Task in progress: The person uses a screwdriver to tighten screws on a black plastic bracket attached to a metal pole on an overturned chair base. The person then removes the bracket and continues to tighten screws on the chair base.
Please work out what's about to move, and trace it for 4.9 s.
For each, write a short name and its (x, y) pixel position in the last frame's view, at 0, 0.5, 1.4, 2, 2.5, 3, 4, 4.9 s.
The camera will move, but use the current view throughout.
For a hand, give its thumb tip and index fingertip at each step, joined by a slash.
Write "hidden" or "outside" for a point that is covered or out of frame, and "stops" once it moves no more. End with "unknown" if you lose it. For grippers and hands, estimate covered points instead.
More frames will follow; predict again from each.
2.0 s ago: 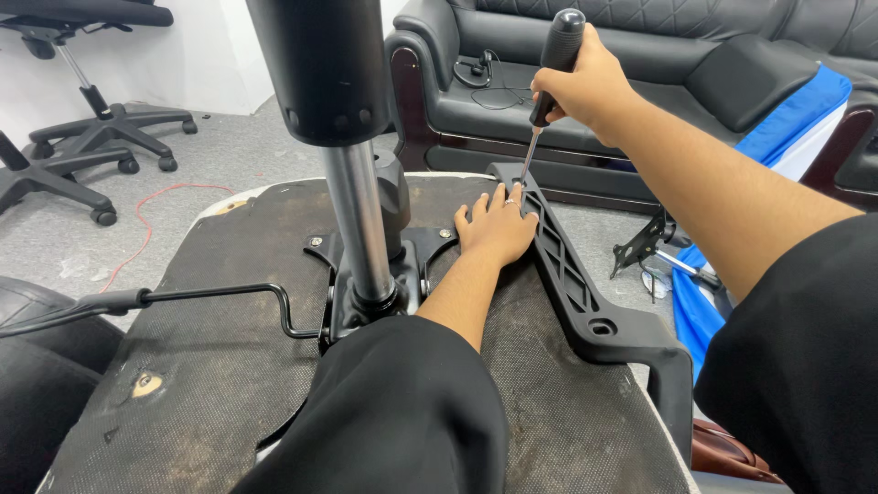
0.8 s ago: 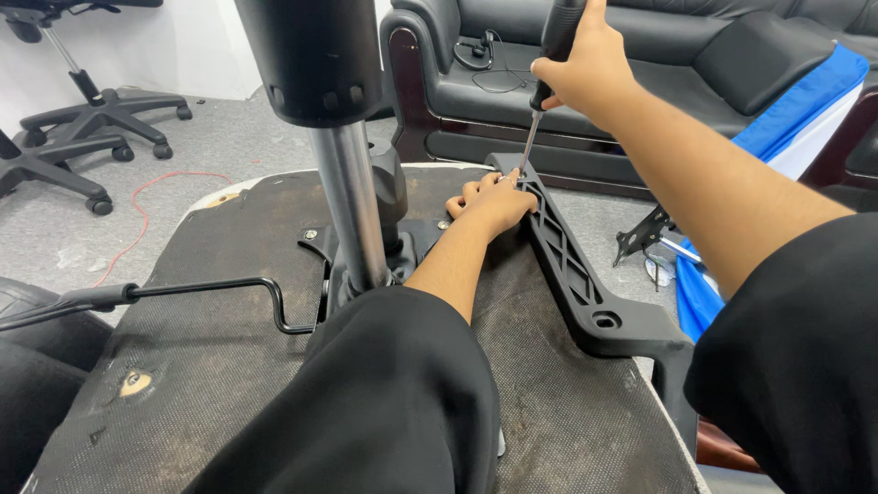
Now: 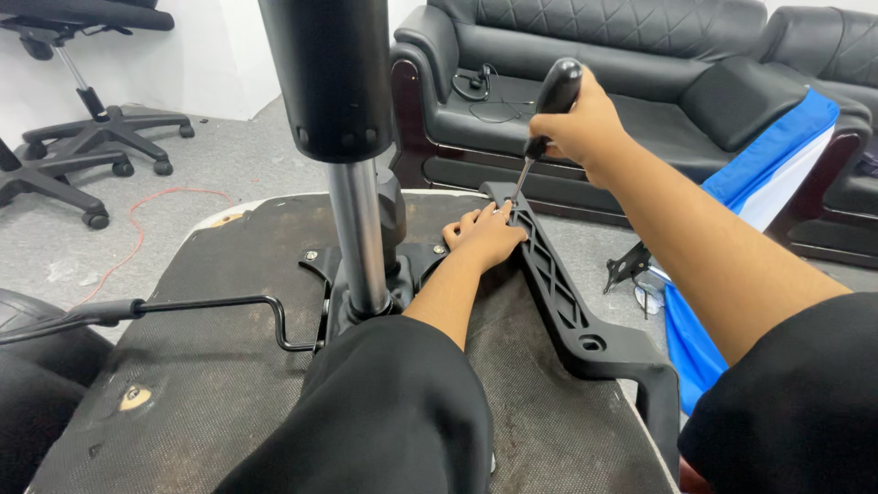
black-handled screwdriver: (540, 134) (554, 112) (555, 120) (551, 124) (547, 123) (563, 121) (550, 126) (541, 130)
small silver screw: (509, 204) (515, 200) (523, 193) (521, 197) (521, 198) (516, 199) (516, 205) (507, 207)
left hand: (521, 239)/(507, 204) (520, 237)/(509, 200) (529, 183)/(537, 171) (530, 181)/(534, 175) (522, 185)/(532, 177) (508, 205)/(512, 195) (510, 218)/(509, 206) (504, 221)/(506, 203)
right hand: (532, 131)/(554, 78) (545, 85)/(590, 16) (545, 86)/(582, 83) (540, 90)/(574, 86) (537, 94)/(567, 96) (562, 96)/(590, 82) (549, 106)/(579, 75) (536, 127)/(567, 87)

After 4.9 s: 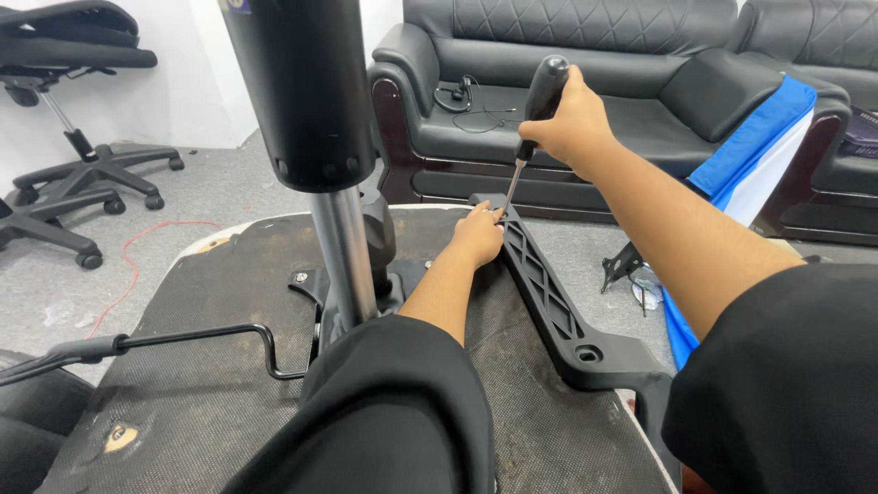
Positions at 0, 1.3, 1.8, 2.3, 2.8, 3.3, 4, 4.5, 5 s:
black-handled screwdriver: (531, 136) (525, 135) (518, 134) (524, 133) (512, 132) (514, 131) (514, 129) (519, 125) (515, 122)
left hand: (500, 228)/(502, 210) (499, 230)/(488, 208) (509, 240)/(493, 215) (510, 241)/(491, 217) (509, 242)/(493, 230) (510, 240)/(494, 223) (514, 237)/(497, 220) (522, 243)/(494, 211) (528, 251)/(497, 215)
right hand: (526, 134)/(555, 91) (512, 113)/(536, 56) (502, 116)/(521, 67) (523, 109)/(529, 53) (507, 98)/(516, 50) (497, 98)/(514, 61) (499, 93)/(513, 58) (503, 85)/(518, 56) (509, 78)/(522, 34)

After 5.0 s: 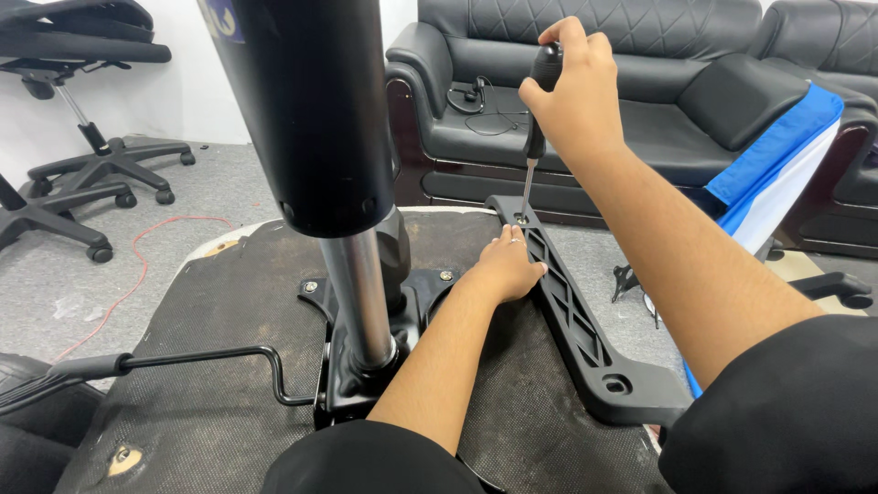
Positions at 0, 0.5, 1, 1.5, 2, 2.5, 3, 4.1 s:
right hand: (531, 87)/(547, 40) (535, 75)/(537, 44) (527, 97)/(548, 30) (522, 97)/(541, 52) (547, 88)/(542, 56) (544, 100)/(547, 46) (559, 88)/(565, 54) (536, 94)/(549, 54)

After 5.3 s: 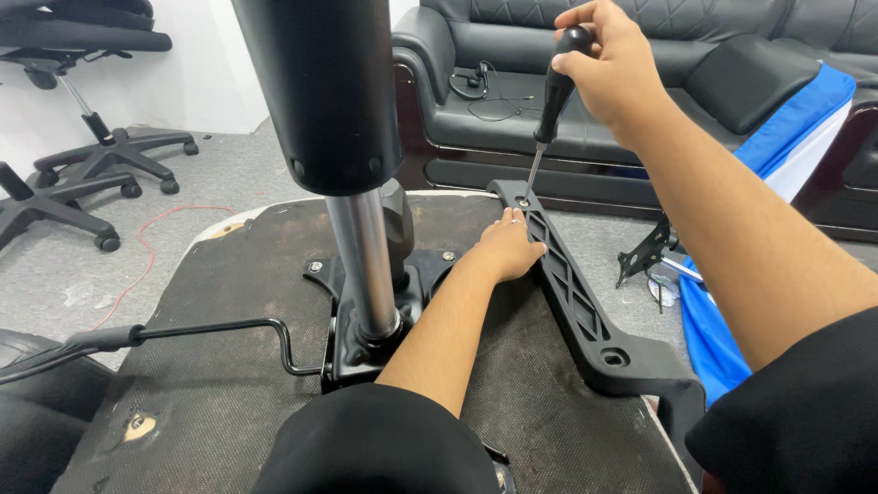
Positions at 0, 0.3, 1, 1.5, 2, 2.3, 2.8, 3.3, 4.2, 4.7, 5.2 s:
black-handled screwdriver: (550, 117) (551, 114) (549, 114) (536, 117) (544, 113) (547, 114) (546, 114) (550, 111) (625, 262) (611, 278) (615, 255)
left hand: (542, 247)/(513, 209) (542, 246)/(513, 208) (541, 245)/(512, 207) (541, 245)/(513, 206) (540, 245)/(512, 206) (542, 246)/(514, 206) (544, 245)/(514, 204) (541, 244)/(511, 204) (526, 200)/(528, 192) (517, 193)/(525, 193) (513, 194)/(519, 192)
right hand: (554, 62)/(558, 24) (547, 64)/(564, 35) (553, 66)/(551, 17) (528, 78)/(522, 25) (547, 67)/(541, 13) (540, 75)/(548, 29) (544, 73)/(548, 34) (557, 60)/(565, 7) (572, 201)/(591, 198) (543, 238)/(560, 224) (578, 196)/(583, 197)

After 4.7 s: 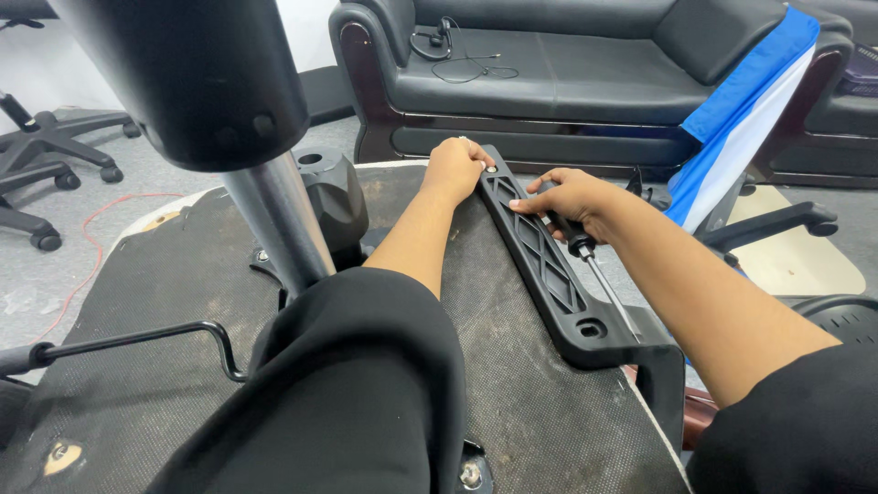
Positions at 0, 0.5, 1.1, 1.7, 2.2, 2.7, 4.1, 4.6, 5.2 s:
black-handled screwdriver: (582, 244) (584, 221) (581, 63) (536, 77) (526, 75) (518, 74) (515, 75) (511, 68) (507, 77)
right hand: (510, 209)/(528, 194) (544, 162)/(549, 163) outside (552, 27)/outside (548, 21)/outside (540, 17)/outside (516, 30)/outside (522, 14)/outside (490, 24)/outside

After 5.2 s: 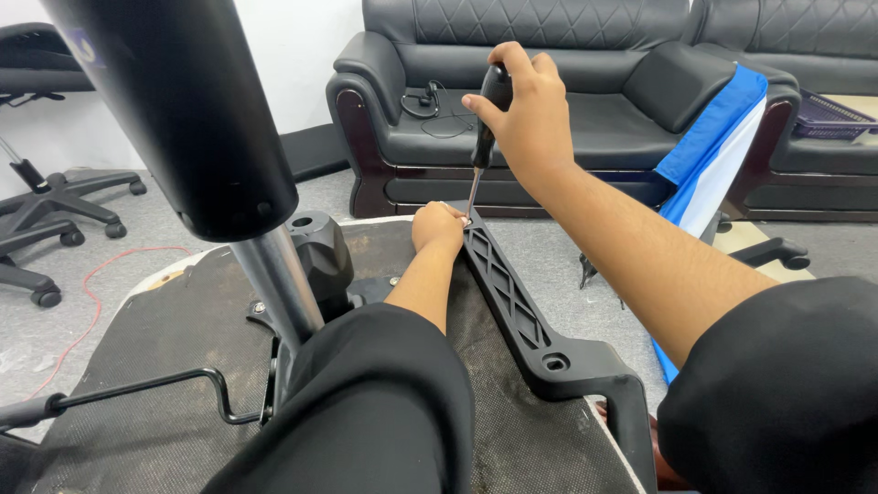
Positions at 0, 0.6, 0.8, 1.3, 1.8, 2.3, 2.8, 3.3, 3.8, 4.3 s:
right hand: (467, 101)/(493, 63) (470, 106)/(485, 52) (469, 100)/(493, 43) (459, 98)/(481, 55) (485, 91)/(483, 50) (480, 85)/(482, 55) (481, 90)/(479, 54) (476, 95)/(479, 57) (470, 95)/(465, 57) (460, 99)/(458, 60)

